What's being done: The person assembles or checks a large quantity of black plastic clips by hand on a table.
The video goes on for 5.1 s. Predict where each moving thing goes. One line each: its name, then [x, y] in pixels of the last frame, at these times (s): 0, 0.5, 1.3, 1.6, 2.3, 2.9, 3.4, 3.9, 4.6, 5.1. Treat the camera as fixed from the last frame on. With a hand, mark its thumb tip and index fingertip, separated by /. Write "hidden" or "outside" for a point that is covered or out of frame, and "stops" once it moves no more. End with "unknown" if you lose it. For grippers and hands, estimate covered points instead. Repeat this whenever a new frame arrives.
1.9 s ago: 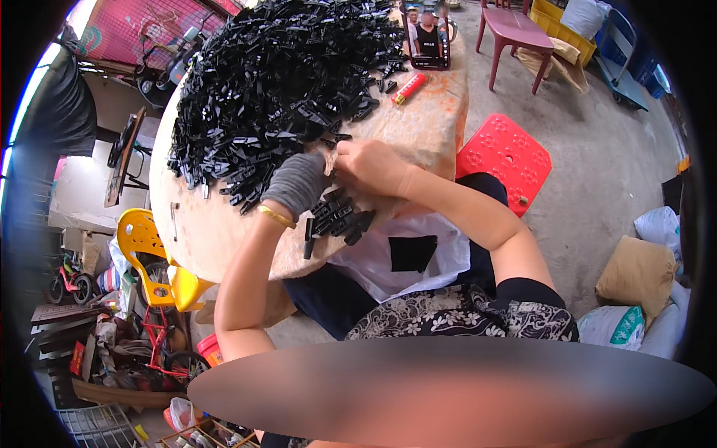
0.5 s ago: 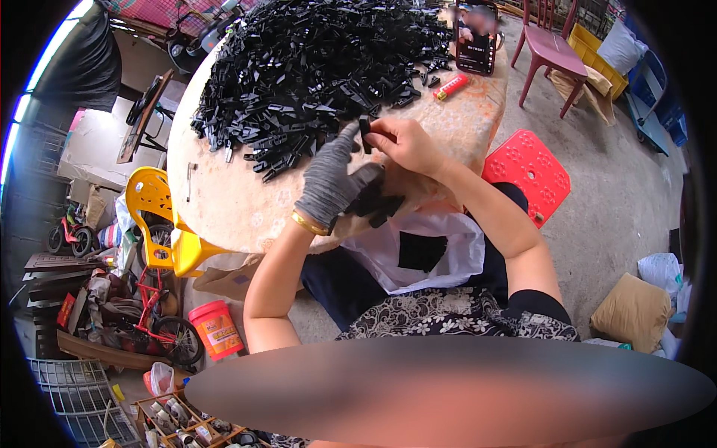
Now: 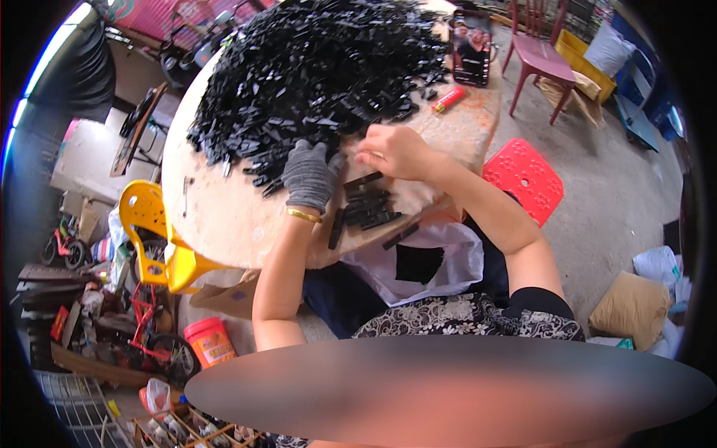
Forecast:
black plastic clip: [363, 154] [362, 158] [369, 168] [368, 180] [355, 173] [354, 173] [359, 169] hidden hidden [367, 185]
left hand: [340, 157]/[325, 150] [336, 173]/[338, 154] [337, 171]/[334, 148] [329, 162]/[326, 154] [337, 187]/[336, 175] [345, 177]/[338, 174] [353, 176]/[345, 166] [353, 173]/[345, 166] [362, 194]/[356, 156] [349, 138]/[325, 136]
right hand: [361, 159]/[367, 154] [370, 151]/[370, 146] [380, 167]/[369, 161] [376, 183]/[361, 182] [369, 171]/[361, 166] [368, 172]/[362, 165] [366, 172]/[364, 164] [359, 172]/[359, 166] [367, 179]/[359, 176] [376, 139]/[374, 129]

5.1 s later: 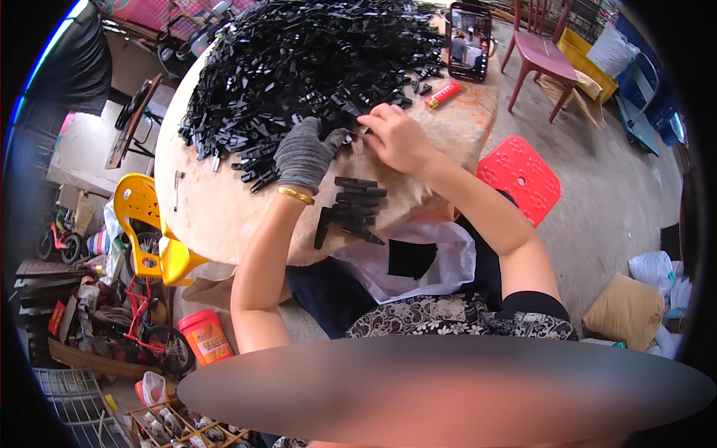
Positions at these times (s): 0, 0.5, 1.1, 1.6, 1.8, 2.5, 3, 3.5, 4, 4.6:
left hand: [341, 132]/[317, 130] [320, 132]/[313, 129] [310, 148]/[323, 158] [332, 155]/[336, 140] [347, 157]/[349, 144] [317, 167]/[316, 161] [336, 173]/[334, 158] [338, 172]/[332, 168] [350, 167]/[343, 155] [345, 167]/[336, 161]
right hand: [368, 134]/[367, 124] [357, 148]/[361, 142] [382, 159]/[366, 156] [358, 166]/[347, 144] [356, 153]/[351, 130] [363, 168]/[357, 160] [365, 163]/[358, 155] [364, 163]/[359, 155] [368, 160]/[364, 155] [359, 166]/[356, 161]

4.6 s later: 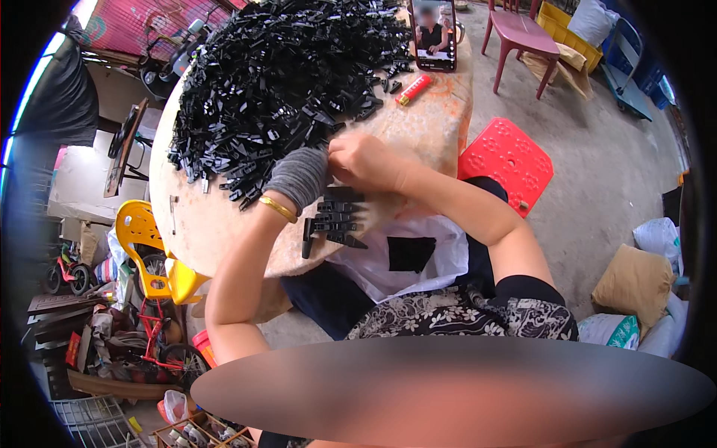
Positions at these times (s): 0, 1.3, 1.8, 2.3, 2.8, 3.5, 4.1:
black plastic clip: hidden [300, 154] [298, 174] [296, 190] [305, 186] [297, 182] [302, 184]
left hand: [325, 175]/[316, 169] [285, 169]/[292, 149] [287, 188]/[290, 169] [292, 203]/[286, 190] [294, 204]/[285, 194] [290, 193]/[289, 175] [293, 197]/[287, 191]
right hand: [337, 172]/[334, 168] [316, 158]/[316, 152] [311, 168]/[301, 166] [302, 178]/[299, 169] [316, 183]/[308, 177] [307, 187]/[304, 178] [314, 179]/[308, 174]

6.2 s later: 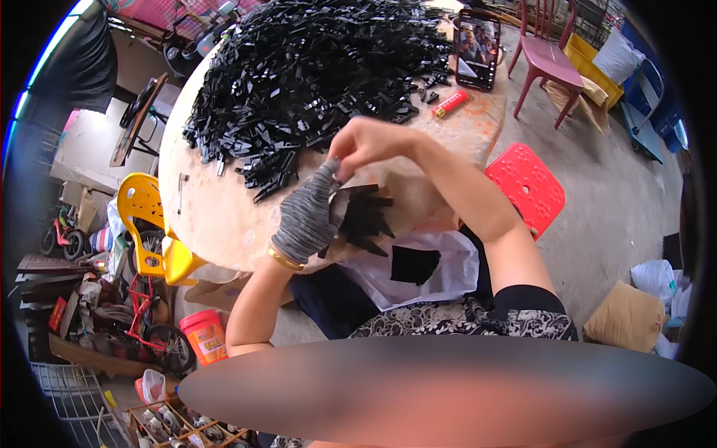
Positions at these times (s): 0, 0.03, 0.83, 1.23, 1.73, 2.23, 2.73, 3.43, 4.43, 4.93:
black plastic clip: [336, 184] [347, 182] [357, 189] stops
black plastic clip: hidden hidden [353, 135] [329, 163] [329, 160] [327, 176] [333, 176] [332, 177] [335, 170] [322, 178]
left hand: [339, 197]/[336, 159] [339, 200]/[337, 163] [358, 147]/[347, 135] [318, 174]/[316, 160] [306, 163]/[315, 156] [316, 192]/[317, 169] [327, 188]/[319, 181] [327, 178]/[322, 172] [333, 178]/[320, 173] [326, 182]/[316, 144]
right hand: [338, 173]/[329, 165] [339, 166]/[330, 157] [359, 138]/[350, 129] [344, 162]/[347, 155] [342, 163]/[337, 158] [341, 175]/[334, 171] [346, 169]/[341, 164] [342, 180]/[335, 172] [342, 170]/[341, 167] [330, 170]/[324, 163]

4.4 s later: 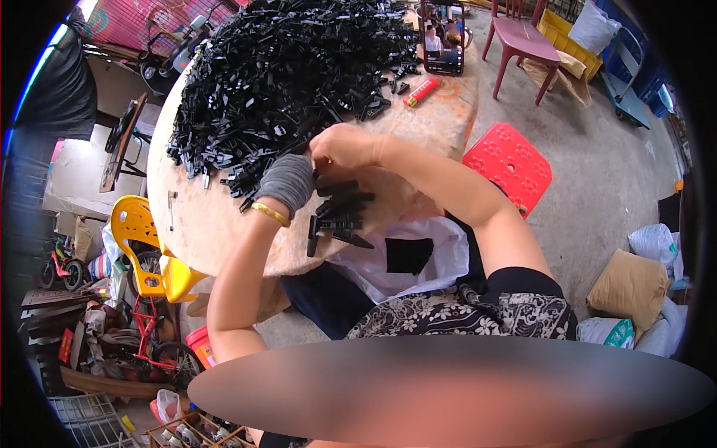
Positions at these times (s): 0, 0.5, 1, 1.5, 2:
black plastic clip: [315, 171] [303, 181] [314, 173] [320, 194] [320, 194]
left hand: [314, 180]/[301, 176] [307, 185]/[293, 149] [311, 178]/[308, 166] [295, 155]/[286, 141] [293, 166]/[286, 151]
right hand: [320, 171]/[320, 168] [309, 172]/[303, 166] [318, 120]/[326, 116] [331, 143]/[330, 131] [344, 132]/[327, 131]

